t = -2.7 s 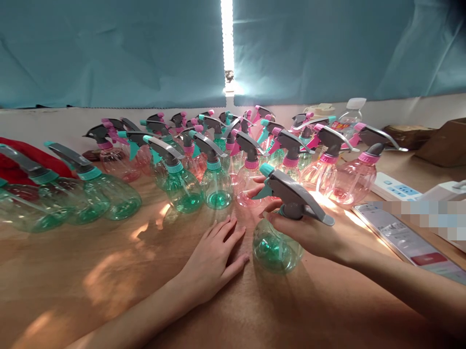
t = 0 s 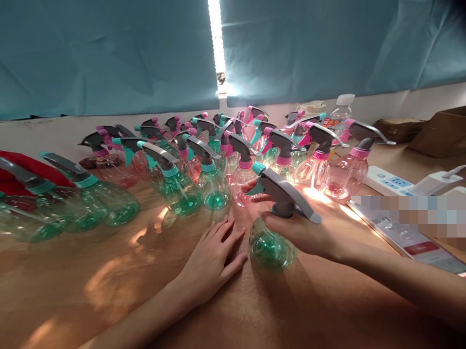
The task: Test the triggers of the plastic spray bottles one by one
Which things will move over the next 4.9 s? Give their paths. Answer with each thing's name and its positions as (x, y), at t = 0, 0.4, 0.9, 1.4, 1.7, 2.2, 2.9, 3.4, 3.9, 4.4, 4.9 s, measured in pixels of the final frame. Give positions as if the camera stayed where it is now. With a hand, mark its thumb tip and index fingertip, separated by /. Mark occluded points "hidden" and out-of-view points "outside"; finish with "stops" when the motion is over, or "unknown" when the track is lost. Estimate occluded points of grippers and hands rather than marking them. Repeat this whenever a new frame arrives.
green spray bottle: (277, 229) (279, 230) (280, 231) (277, 229) (275, 231) (194, 272) (129, 243) (143, 207) (148, 198) (144, 198) (142, 193)
left hand: (244, 254)/(245, 233) (244, 254)/(246, 232) (244, 254)/(245, 230) (244, 253)/(245, 231) (247, 274)/(250, 242) (201, 313)/(178, 258) (118, 290)/(79, 256) (108, 285)/(96, 255) (109, 286)/(103, 257) (106, 286)/(107, 263) (80, 311)/(84, 301)
right hand: (259, 211)/(244, 190) (262, 211)/(242, 196) (265, 214)/(261, 207) (266, 215)/(249, 195) (264, 218)/(242, 190) (146, 270)/(132, 242) (73, 260)/(104, 235) (111, 204)/(125, 193) (124, 189)/(129, 181) (124, 198)/(131, 183) (166, 203)/(182, 183)

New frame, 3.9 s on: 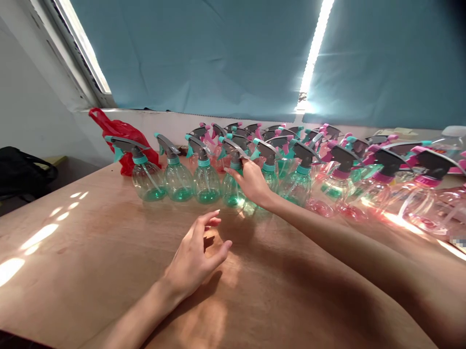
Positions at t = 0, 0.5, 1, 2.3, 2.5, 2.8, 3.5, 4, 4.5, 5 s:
green spray bottle: (267, 174) (267, 174) (265, 180) (368, 262) (416, 270) (411, 250) (403, 226) (401, 228) (402, 229) (408, 226)
left hand: (226, 239)/(219, 215) (225, 238)/(222, 221) (222, 248)/(233, 239) (389, 317)/(359, 243) (431, 320)/(396, 240) (407, 291)/(390, 224) (323, 249)/(327, 226) (323, 247)/(328, 225) (322, 247)/(324, 225) (321, 247)/(320, 226)
right hand: (230, 167)/(231, 162) (236, 173)/(236, 163) (269, 185)/(276, 172) (402, 274)/(366, 234) (449, 251)/(391, 216) (434, 216)/(408, 206) (388, 192)/(385, 194) (389, 193)/(390, 209) (384, 198)/(367, 189) (391, 196)/(371, 185)

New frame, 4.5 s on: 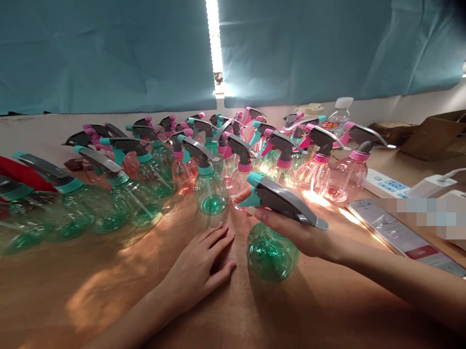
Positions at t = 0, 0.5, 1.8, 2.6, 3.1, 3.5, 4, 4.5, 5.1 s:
right hand: (251, 213)/(239, 203) (252, 212)/(236, 200) (250, 219)/(237, 200) (259, 219)/(238, 207) (268, 219)/(256, 216) (267, 222)/(248, 211) (261, 219)/(232, 198) (256, 223)/(238, 201) (264, 226)/(231, 203)

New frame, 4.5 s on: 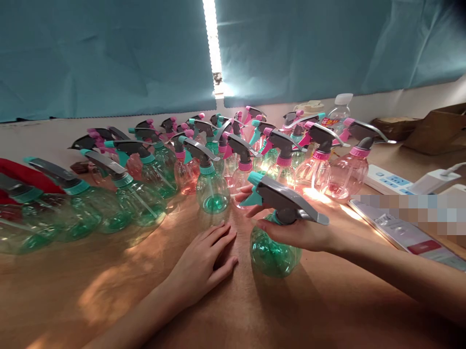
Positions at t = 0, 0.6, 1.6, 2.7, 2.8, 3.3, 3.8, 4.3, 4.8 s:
right hand: (257, 220)/(239, 198) (264, 222)/(231, 201) (266, 222)/(229, 195) (264, 220)/(246, 210) (264, 220)/(241, 204) (258, 218)/(235, 196) (262, 220)/(230, 194) (259, 221)/(238, 196) (262, 220)/(231, 192)

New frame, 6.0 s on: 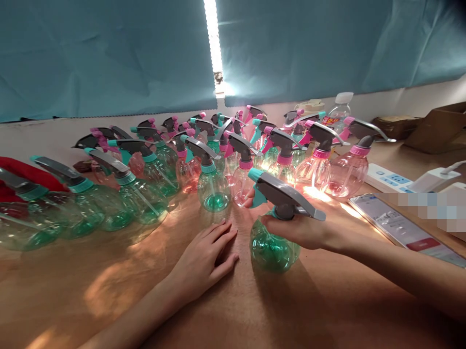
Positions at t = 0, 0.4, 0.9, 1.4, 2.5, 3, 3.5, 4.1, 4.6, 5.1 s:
green spray bottle: (277, 231) (278, 230) (277, 230) (277, 229) (277, 230) (277, 230) (280, 229) (281, 230) (277, 231) (211, 231)
right hand: (266, 213)/(245, 204) (265, 216)/(246, 205) (260, 215)/(231, 189) (259, 215)/(235, 187) (261, 216)/(230, 193) (261, 215)/(245, 202) (266, 215)/(239, 194) (262, 218)/(237, 198) (262, 231)/(259, 202) unknown

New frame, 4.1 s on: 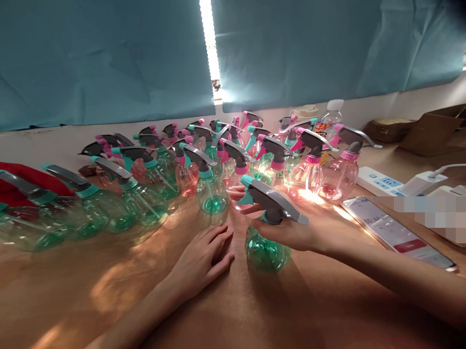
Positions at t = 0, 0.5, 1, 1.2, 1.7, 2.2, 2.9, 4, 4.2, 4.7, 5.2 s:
green spray bottle: (269, 233) (268, 234) (208, 233) (187, 233) (174, 204) (174, 196) (175, 192) stops
green spray bottle: (210, 187) (210, 187) (210, 187) (210, 187) (210, 187) (210, 187) (210, 187) (222, 257) (247, 269) (281, 258) (275, 237)
left hand: (231, 254)/(235, 233) (226, 257)/(232, 238) (184, 271)/(192, 251) (164, 282)/(173, 261) (160, 285)/(167, 265) (161, 284)/(168, 264) (158, 282)/(167, 263) (227, 296)/(208, 239) (257, 305)/(238, 240) (294, 302)/(278, 234) (250, 261)/(245, 228)
right hand: (252, 222)/(229, 204) (253, 234)/(252, 206) unknown

